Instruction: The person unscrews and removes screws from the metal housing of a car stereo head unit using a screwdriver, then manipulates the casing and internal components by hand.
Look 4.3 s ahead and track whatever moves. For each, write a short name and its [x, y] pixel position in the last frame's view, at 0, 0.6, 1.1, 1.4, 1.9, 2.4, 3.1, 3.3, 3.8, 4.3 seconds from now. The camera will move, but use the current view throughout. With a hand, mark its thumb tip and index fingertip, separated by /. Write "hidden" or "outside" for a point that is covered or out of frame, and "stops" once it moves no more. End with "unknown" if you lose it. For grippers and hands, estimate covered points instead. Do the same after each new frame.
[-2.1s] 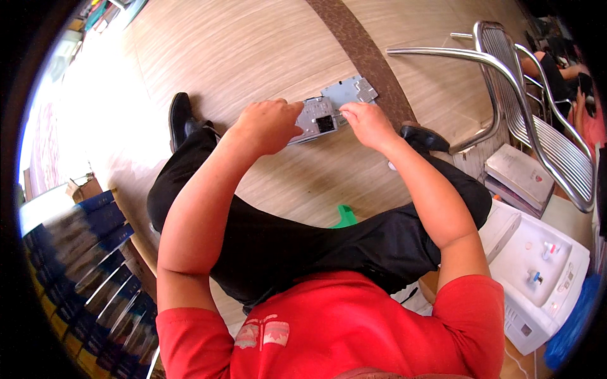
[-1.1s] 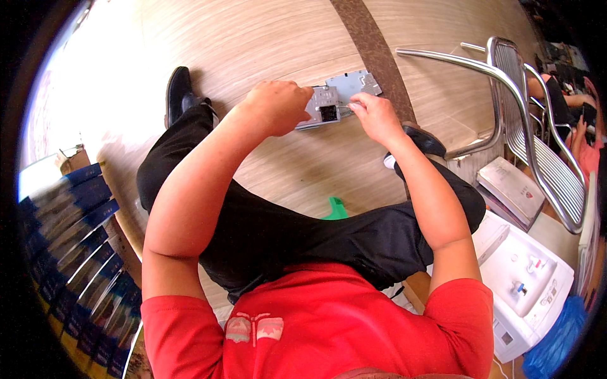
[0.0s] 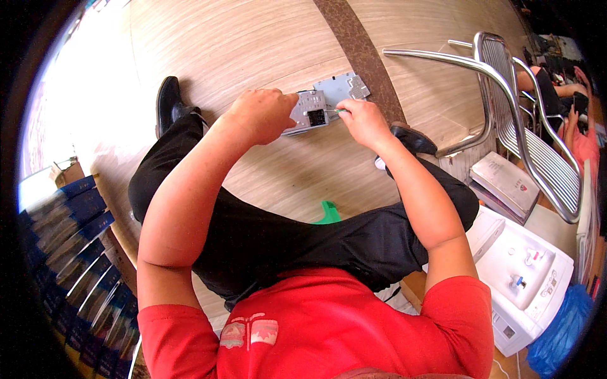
green-handled screwdriver: [338, 110] [337, 113] [347, 111] [362, 105] [360, 105] [364, 101] [367, 104] [333, 107] [328, 113] [329, 111]
left hand: [289, 124]/[287, 104] [287, 123]/[287, 104] [285, 122]/[286, 101] [286, 120]/[287, 98] [267, 113]/[272, 92] [268, 112]/[270, 92] [293, 110]/[289, 95] [292, 111]/[288, 96] [292, 111]/[291, 93] [285, 115]/[286, 96]
right hand: [339, 112]/[340, 108] [338, 113]/[339, 111] [348, 109]/[350, 106] [376, 115]/[378, 115] [356, 109]/[362, 108] [360, 102]/[366, 97] [364, 108]/[369, 101] [339, 111]/[342, 105] [333, 116]/[337, 110] [334, 113]/[337, 107]

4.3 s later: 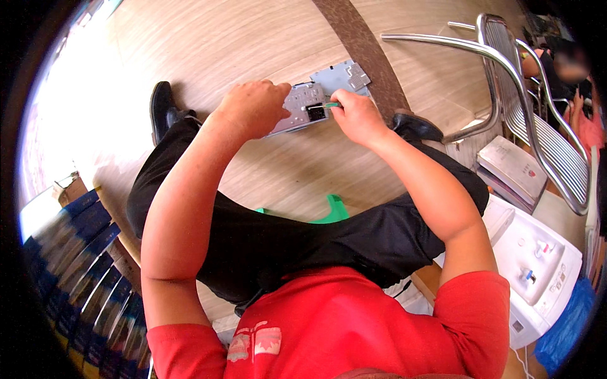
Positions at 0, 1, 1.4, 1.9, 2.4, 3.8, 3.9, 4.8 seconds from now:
green-handled screwdriver: [328, 105] [343, 89] [343, 87] [346, 85] [331, 93] [385, 92] [388, 95] hidden
left hand: [281, 114]/[281, 92] [302, 97]/[298, 94] [301, 96]/[296, 93] [295, 92]/[287, 91] [287, 113]/[289, 85] [349, 55]/[374, 1] [351, 58]/[378, 5] [326, 48]/outside
right hand: [333, 106]/[337, 100] [350, 94]/[354, 85] [350, 91]/[353, 82] [356, 88]/[360, 80] [331, 99]/[336, 90] [371, 40]/[358, 26] [374, 44]/[362, 31] [375, 53]/[368, 37]

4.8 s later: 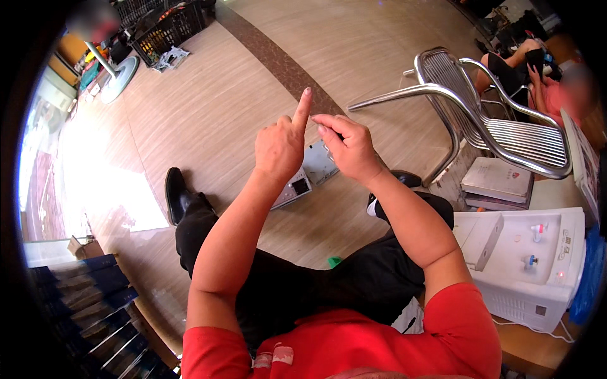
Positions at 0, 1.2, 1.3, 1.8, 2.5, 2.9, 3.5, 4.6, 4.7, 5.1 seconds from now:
green-handled screwdriver: hidden hidden hidden hidden hidden [343, 140] hidden [348, 174] [349, 174] [352, 165]
left hand: [293, 134]/[306, 92] [298, 134]/[298, 96] [297, 145]/[304, 111] [280, 170]/[289, 147] [286, 162]/[299, 122] [313, 154]/[324, 119] [323, 152]/[327, 112] [309, 144]/[324, 110] [312, 147]/[324, 111] [326, 169]/[330, 110]
right hand: [322, 130]/[315, 120] [317, 139]/[330, 105] [305, 164]/[310, 154] [298, 191]/[303, 185] [303, 177]/[304, 167] [320, 150]/[319, 118] [321, 139]/[317, 141] [313, 142]/[312, 141] [315, 143]/[313, 140] [322, 138]/[315, 136]

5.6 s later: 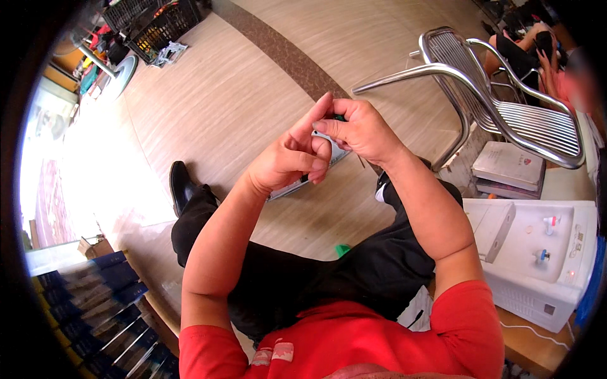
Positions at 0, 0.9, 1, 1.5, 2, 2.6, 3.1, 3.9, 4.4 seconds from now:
green-handled screwdriver: [353, 146] [344, 148] [336, 124] [341, 122] hidden hidden hidden hidden hidden
left hand: [320, 168]/[330, 98] [307, 145]/[320, 99] [305, 143]/[318, 99] [300, 135]/[324, 99] [318, 146]/[351, 123] [316, 146]/[348, 125] [313, 144]/[337, 123] [306, 144]/[335, 122] [306, 144]/[334, 121]
right hand: [315, 123]/[311, 122] [310, 128]/[309, 131] [314, 129]/[311, 126] [317, 133]/[312, 107] [334, 161]/[315, 125] [332, 160]/[316, 127] [327, 159]/[314, 131] [324, 158]/[313, 135] [324, 159]/[312, 136]

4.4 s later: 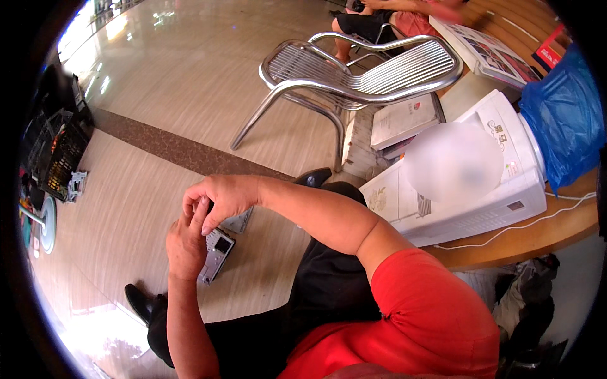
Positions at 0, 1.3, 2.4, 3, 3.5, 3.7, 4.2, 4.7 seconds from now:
green-handled screwdriver: hidden hidden [218, 179] [211, 193] hidden hidden hidden hidden
left hand: [198, 225]/[205, 197] [196, 226]/[205, 197] [197, 224]/[191, 187] [198, 218]/[184, 182] [198, 232]/[187, 191] [200, 235]/[186, 195] [209, 253]/[200, 219] [198, 251]/[186, 220]
right hand: [210, 233]/[194, 219] [209, 234]/[194, 220] [212, 195]/[198, 182] [202, 202]/[194, 198] [216, 200]/[208, 208] [205, 203]/[194, 206] [220, 222]/[210, 217] [219, 218]/[213, 217]

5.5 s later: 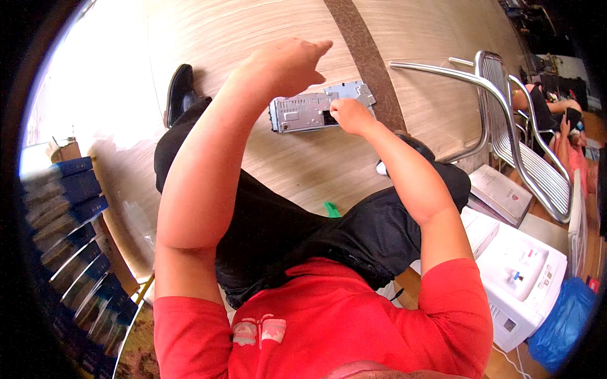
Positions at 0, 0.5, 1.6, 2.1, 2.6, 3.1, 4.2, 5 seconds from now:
green-handled screwdriver: hidden hidden hidden hidden hidden hidden [396, 107] [422, 83]
left hand: [317, 76]/[328, 41] [321, 76]/[335, 40] [314, 84]/[326, 48] [309, 83]/[322, 47] [315, 86]/[324, 59] [317, 88]/[325, 65] [313, 101]/[325, 74] [284, 135]/[298, 91]
right hand: [332, 113]/[333, 112] [317, 108]/[320, 112] [315, 106]/[316, 107] [362, 107]/[364, 106] [351, 124]/[353, 125] [347, 117]/[349, 118] [392, 96]/[399, 98] [418, 86]/[422, 84]

